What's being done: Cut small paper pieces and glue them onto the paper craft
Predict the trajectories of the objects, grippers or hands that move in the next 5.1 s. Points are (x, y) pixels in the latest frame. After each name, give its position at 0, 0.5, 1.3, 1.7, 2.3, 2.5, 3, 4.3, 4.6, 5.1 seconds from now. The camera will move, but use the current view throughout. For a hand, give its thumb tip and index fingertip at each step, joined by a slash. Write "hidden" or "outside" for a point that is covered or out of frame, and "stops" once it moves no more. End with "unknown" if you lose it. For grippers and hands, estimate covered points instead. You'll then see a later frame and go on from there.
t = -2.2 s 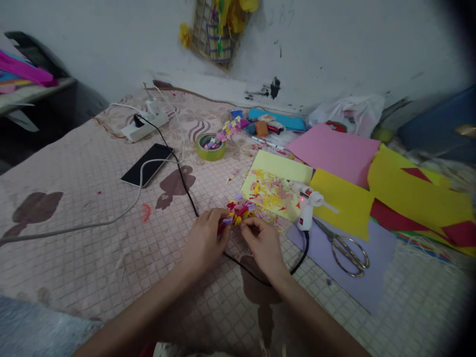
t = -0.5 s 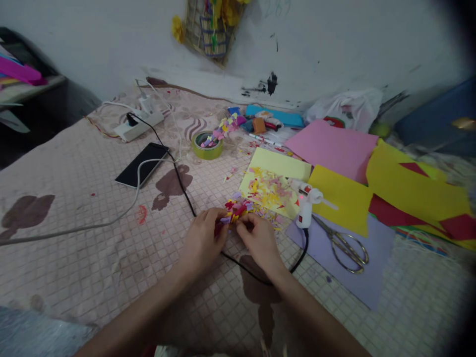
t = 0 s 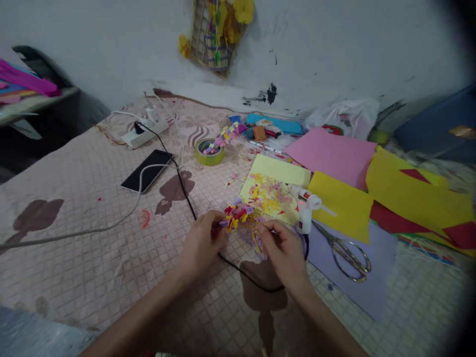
multicolored paper flower craft strip: (234, 218) (220, 203) (211, 197) (204, 190) (214, 199) (215, 199) (194, 187) (215, 190) stops
left hand: (223, 228)/(227, 220) (219, 206)/(215, 199) (208, 198)/(205, 190) (199, 199)/(197, 185) (212, 208)/(214, 195) (210, 207)/(213, 195) (191, 195)/(188, 183) (212, 195)/(209, 182) stops
right hand: (261, 228)/(258, 236) (275, 222)/(272, 216) (256, 199)/(252, 208) (283, 193)/(273, 198) (229, 193)/(224, 195) (234, 187)/(233, 194) (321, 161)/(312, 166) (232, 193)/(228, 193) (231, 195)/(227, 197) (231, 196)/(228, 196)

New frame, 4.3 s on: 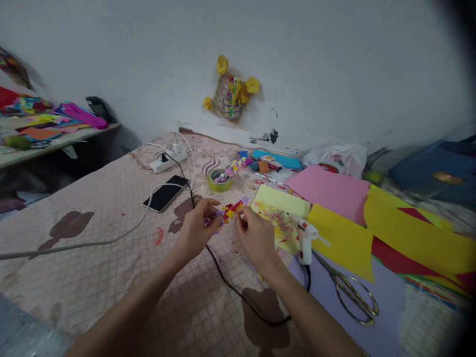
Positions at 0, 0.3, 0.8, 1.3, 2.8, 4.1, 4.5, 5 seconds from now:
left hand: (222, 217)/(221, 206) (222, 217)/(220, 206) (221, 218)/(220, 206) (220, 219)/(221, 207) (225, 213)/(222, 205) (221, 217)/(219, 208) (224, 226)/(226, 216) (212, 223)/(214, 213)
right hand: (239, 217)/(236, 217) (238, 219)/(235, 220) (238, 220)/(235, 219) (233, 217)/(233, 219) (238, 229)/(229, 213) (285, 265)/(279, 249) (280, 265)/(273, 261) (234, 228)/(234, 228)

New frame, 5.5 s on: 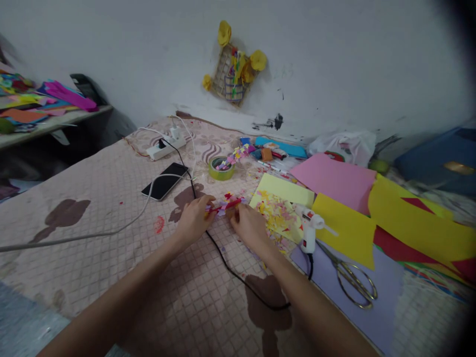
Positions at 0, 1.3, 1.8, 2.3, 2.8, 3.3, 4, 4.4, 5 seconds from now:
multicolored paper flower craft strip: (220, 207) (230, 206) stops
small yellow paper piece: hidden (248, 229) (246, 222) (249, 216) (244, 216) (245, 219) (239, 215) (225, 221) hidden
white hot glue gun: (310, 224) (310, 224) (310, 224) (317, 219) (305, 239) (303, 238) (316, 218) (310, 210) (308, 209)
left hand: (213, 212)/(215, 201) (241, 233)/(245, 234) (240, 224)/(242, 227) (252, 220)/(247, 223) (246, 220)/(242, 223) (247, 223)/(242, 223) (238, 220)/(235, 224) (221, 225)/(221, 229) (224, 210)/(226, 215)
right hand: (236, 215)/(237, 212) (254, 236)/(252, 236) (312, 257)/(316, 255) (304, 229)/(309, 238) (296, 251)/(312, 276) (291, 251)/(303, 274) (304, 227)/(304, 241) (313, 227)/(317, 222) (249, 201)/(246, 205)

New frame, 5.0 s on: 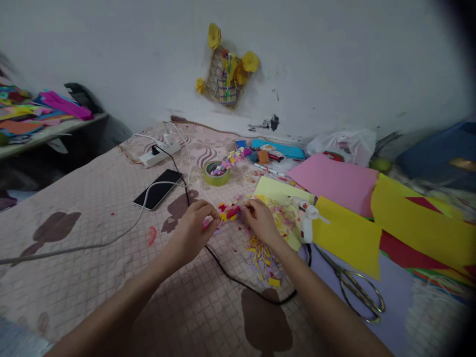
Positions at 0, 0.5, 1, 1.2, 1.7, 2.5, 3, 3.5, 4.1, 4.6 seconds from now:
left hand: (217, 221)/(219, 225) (223, 220)/(225, 223) (221, 219)/(224, 223) (220, 218)/(223, 223) (219, 218)/(222, 221) (218, 217)/(221, 213) (217, 217)/(221, 212) (218, 216)/(223, 210) (217, 212)/(222, 202) (215, 216)/(217, 208)
right hand: (244, 208)/(242, 212) (241, 210)/(240, 213) (241, 210)/(240, 212) (243, 212)/(240, 210) (236, 234)/(224, 223) (235, 234)/(223, 223) (236, 235)/(224, 223) (235, 232)/(225, 225) (258, 253)/(247, 241) (304, 256)/(295, 243)

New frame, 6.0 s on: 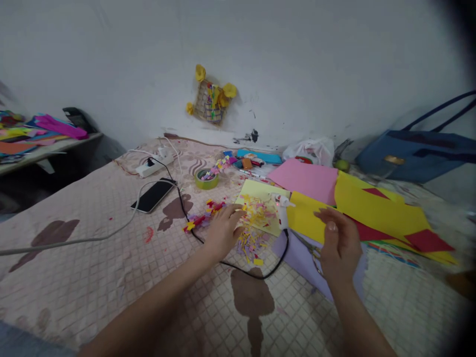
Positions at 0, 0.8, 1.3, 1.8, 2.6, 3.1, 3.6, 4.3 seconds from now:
left hand: (243, 226)/(248, 217) (261, 265)/(262, 260) (249, 233)/(252, 229) (260, 243)/(258, 245) (271, 267)/(270, 242) (263, 256)/(259, 255) (268, 271)/(276, 268) (268, 274)/(274, 275)
right hand: (330, 223)/(328, 210) (330, 221)/(330, 210) (324, 225)/(321, 219) (313, 226)/(310, 230) (285, 271)/(270, 263) (320, 230)/(321, 242) (300, 238)/(294, 233) (314, 248)/(316, 246)

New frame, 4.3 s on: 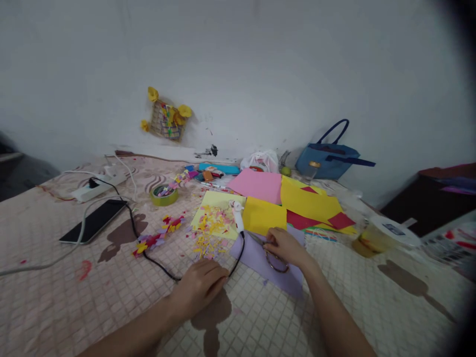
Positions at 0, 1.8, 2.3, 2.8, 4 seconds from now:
pink paper sheet: (257, 184) (276, 158) (267, 204) (240, 335) (232, 299)
left hand: (223, 279)/(230, 278) (233, 291)/(228, 299) (218, 300)/(225, 295) (206, 339)/(220, 308) (211, 320)/(226, 303)
right hand: (267, 245)/(268, 242) (293, 150)/(293, 148) unknown

